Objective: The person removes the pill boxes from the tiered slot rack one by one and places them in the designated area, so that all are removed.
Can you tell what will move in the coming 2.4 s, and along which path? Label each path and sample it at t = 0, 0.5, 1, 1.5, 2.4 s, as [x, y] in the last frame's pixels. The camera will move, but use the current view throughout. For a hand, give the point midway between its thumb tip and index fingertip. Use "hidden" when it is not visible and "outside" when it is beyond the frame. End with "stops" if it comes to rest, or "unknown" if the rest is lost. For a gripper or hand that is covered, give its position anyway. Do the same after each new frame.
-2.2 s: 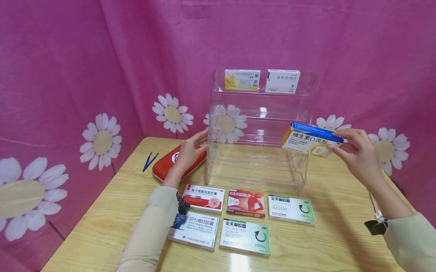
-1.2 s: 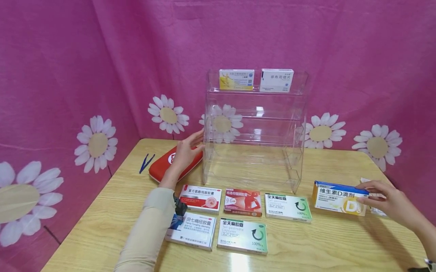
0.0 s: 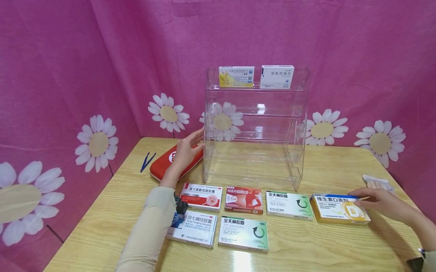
right hand: [348, 196] [348, 196] [347, 178] [322, 124] [289, 71]

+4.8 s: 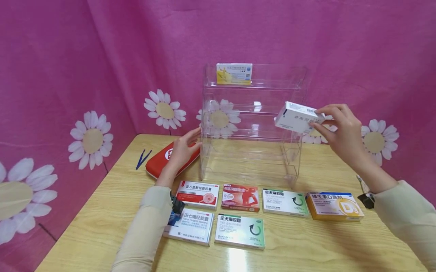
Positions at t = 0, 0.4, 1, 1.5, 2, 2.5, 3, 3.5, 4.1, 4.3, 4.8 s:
white pill box: [299, 119] [297, 159] [293, 211] [292, 228] [292, 234] stops
right hand: [313, 120] [309, 160] [303, 205] [300, 220] [300, 222] [298, 221] [299, 213] [288, 158] [265, 98] [256, 85] [247, 73]

